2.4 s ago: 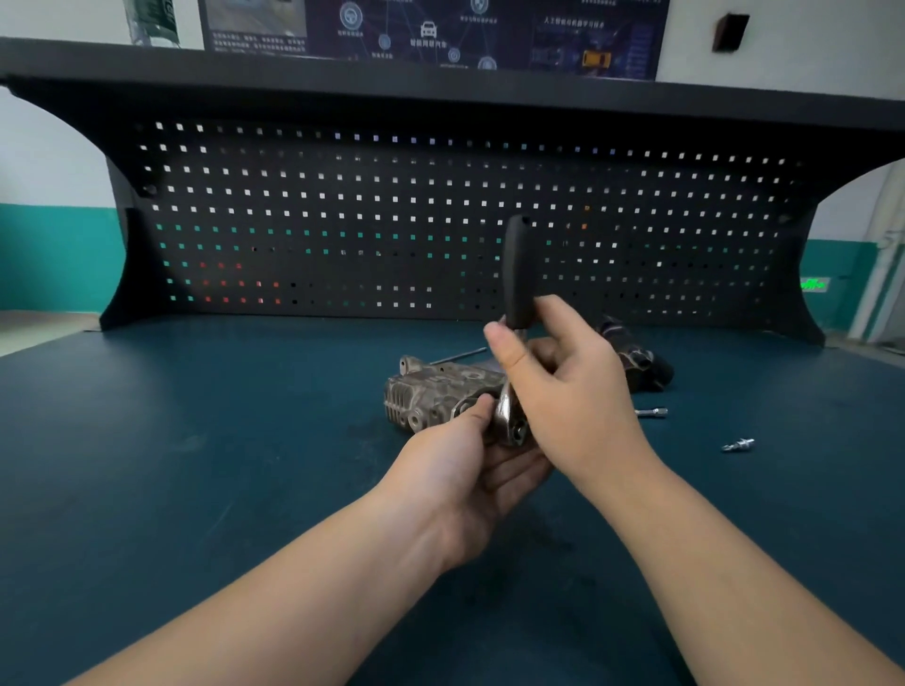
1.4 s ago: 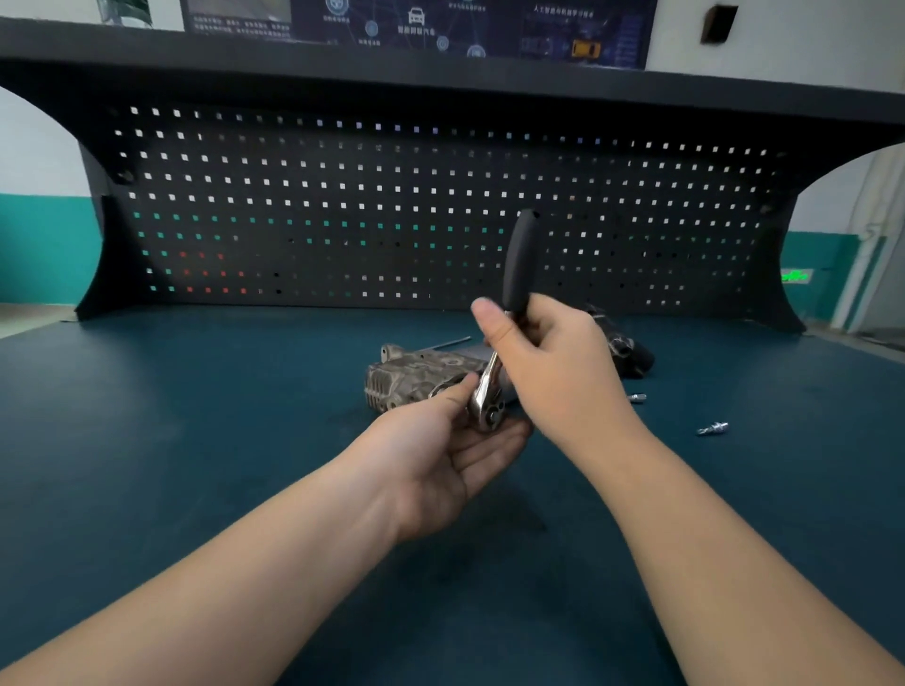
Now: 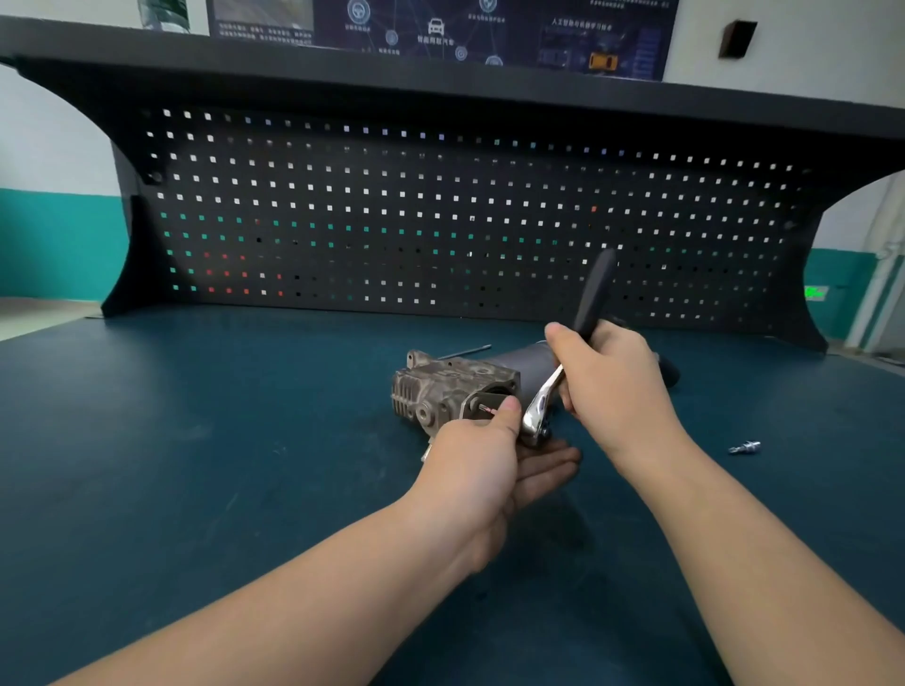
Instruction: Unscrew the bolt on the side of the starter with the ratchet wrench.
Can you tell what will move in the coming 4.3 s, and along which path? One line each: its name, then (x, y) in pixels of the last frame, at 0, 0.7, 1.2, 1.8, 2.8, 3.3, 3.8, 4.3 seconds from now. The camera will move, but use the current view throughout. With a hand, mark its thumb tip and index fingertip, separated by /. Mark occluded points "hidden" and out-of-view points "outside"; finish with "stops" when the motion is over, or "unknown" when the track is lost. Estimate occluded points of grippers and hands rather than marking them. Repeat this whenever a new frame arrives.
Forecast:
ratchet wrench with black handle: (575, 344) (499, 335) (566, 352) (567, 368) (523, 325) (534, 323) (559, 346) (562, 387)
grey starter motor: (498, 382) (473, 386) (498, 381) (497, 376) (482, 380) (484, 379) (495, 381) (498, 381)
left hand: (521, 403)/(545, 427) (518, 401)/(544, 398) (515, 400)/(537, 409) (512, 396)/(535, 411) (511, 402)/(535, 409) (510, 398)/(539, 411) (512, 400)/(537, 414) (514, 401)/(536, 421)
right hand: (553, 320)/(566, 365) (472, 346)/(478, 354) (554, 317)/(548, 359) (559, 330)/(549, 363) (494, 324)/(511, 361) (505, 310)/(521, 354) (545, 313)/(541, 367) (558, 360)/(548, 390)

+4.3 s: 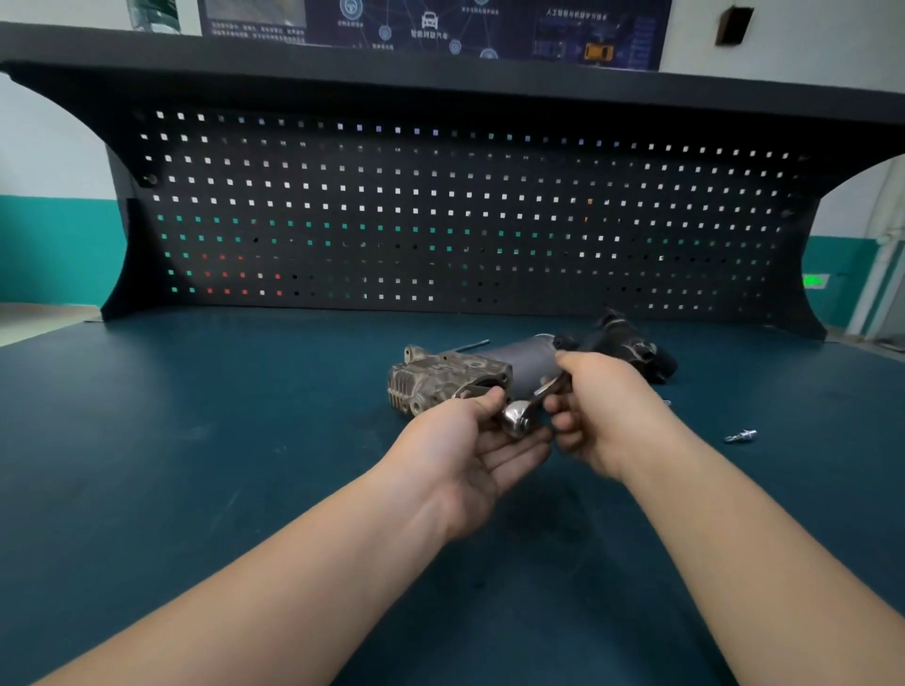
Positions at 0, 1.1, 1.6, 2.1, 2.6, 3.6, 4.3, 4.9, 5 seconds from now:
ratchet wrench with black handle: (557, 379) (495, 331) (550, 334) (493, 332) (556, 334) (541, 329) (551, 345) (517, 321) (546, 335)
grey starter motor: (493, 375) (457, 378) (489, 371) (460, 376) (491, 375) (487, 375) (490, 374) (474, 376) (484, 373)
right hand: (553, 353)/(543, 383) (463, 345)/(477, 333) (529, 311)/(534, 355) (464, 338)/(485, 365) (530, 317)/(536, 350) (519, 304)/(528, 353) (539, 313)/(538, 356) (487, 314)/(490, 348) (535, 303)/(532, 350)

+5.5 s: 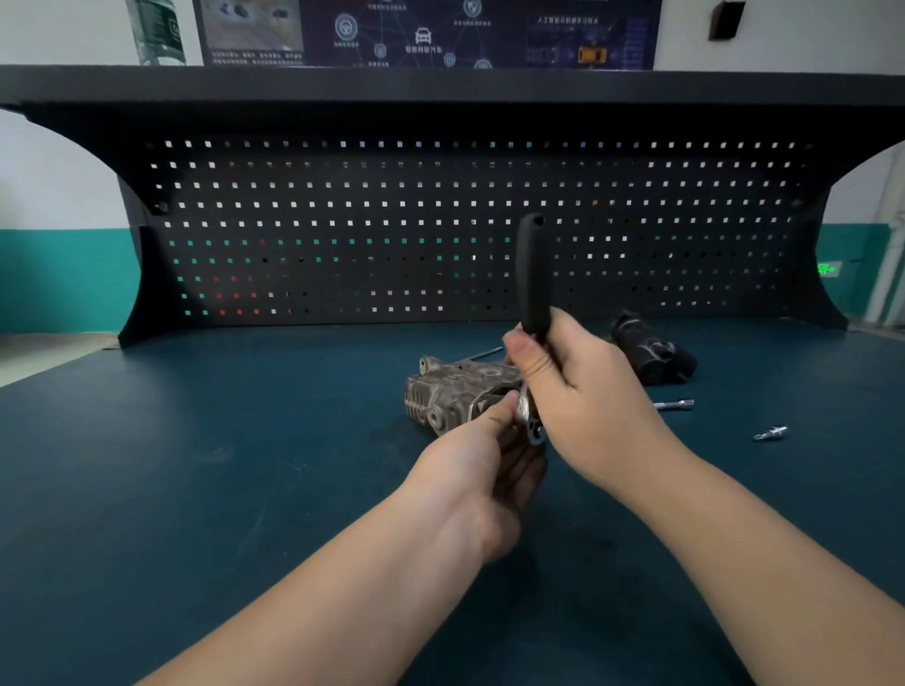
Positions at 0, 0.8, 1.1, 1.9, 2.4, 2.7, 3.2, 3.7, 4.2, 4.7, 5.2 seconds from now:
ratchet wrench with black handle: (534, 328) (533, 330) (572, 408) (573, 384) (572, 355) (613, 332) (536, 388) (522, 401) (520, 402) (676, 319) (645, 346)
grey starter motor: (495, 385) (493, 384) (509, 382) (507, 383) (508, 380) (508, 379) (482, 379) (503, 369) (513, 364) (507, 376) (503, 376)
square metal cover plate: hidden hidden hidden hidden (504, 407) (513, 411) hidden hidden hidden (504, 419) (508, 433)
small bolt: hidden hidden hidden hidden (492, 410) (524, 392) hidden hidden hidden hidden hidden
left hand: (527, 391)/(546, 409) (530, 395)/(544, 411) (531, 398)/(543, 413) (523, 390)/(537, 404) (489, 387)/(514, 405) (488, 386)/(517, 410) (488, 393)/(519, 400) (483, 393)/(516, 398) (484, 392)/(514, 394) (477, 391)/(519, 400) (471, 394)/(497, 398)
right hand: (505, 325)/(510, 359) (506, 327)/(508, 359) (567, 382)/(567, 394) (567, 355)/(558, 380) (565, 323)/(555, 363) (608, 293)/(587, 339) (483, 406)/(478, 393) (477, 411)/(495, 424) (483, 413)/(489, 409) (642, 356)/(651, 356) (614, 373)/(640, 372)

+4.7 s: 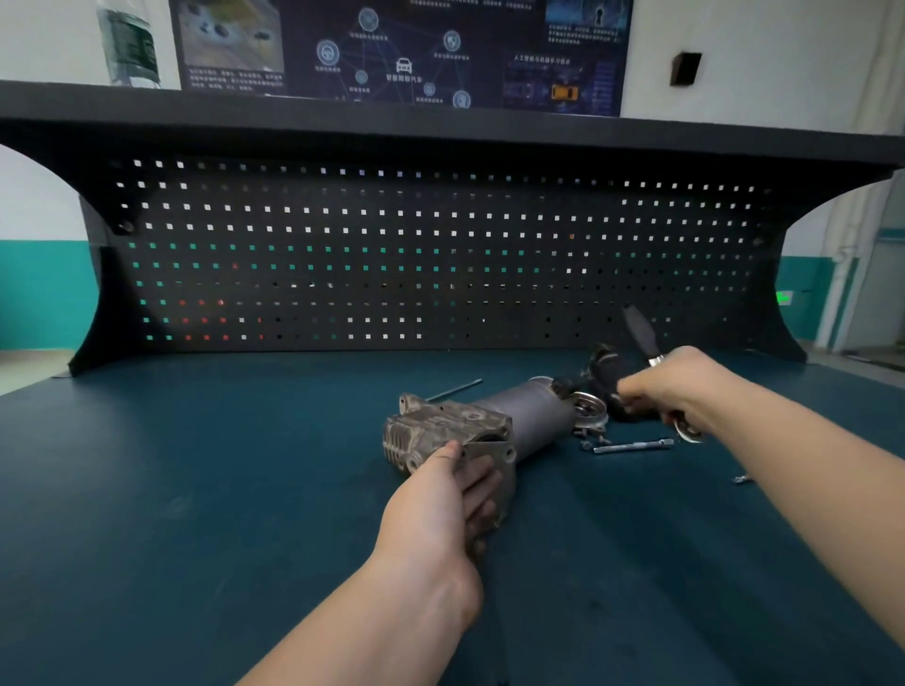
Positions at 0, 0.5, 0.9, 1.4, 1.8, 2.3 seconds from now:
ratchet wrench with black handle: (656, 362) (625, 386) (538, 425) (565, 415) (702, 368) (658, 404)
grey starter motor: (492, 424) (488, 423) (485, 425) (496, 421) (497, 433) (426, 445)
square metal cover plate: (489, 471) (493, 484) (488, 478) (488, 482) (668, 387) (628, 427)
left hand: (461, 440)/(505, 450) (454, 443)/(481, 445) (462, 444)/(502, 457) (388, 393)/(404, 438) (485, 455)/(474, 400) (367, 461)/(393, 410)
right hand: (624, 398)/(633, 399) (596, 413)/(621, 411) (487, 459)/(519, 453) (519, 466)/(533, 451) (678, 386)/(689, 382) (663, 433)/(657, 419)

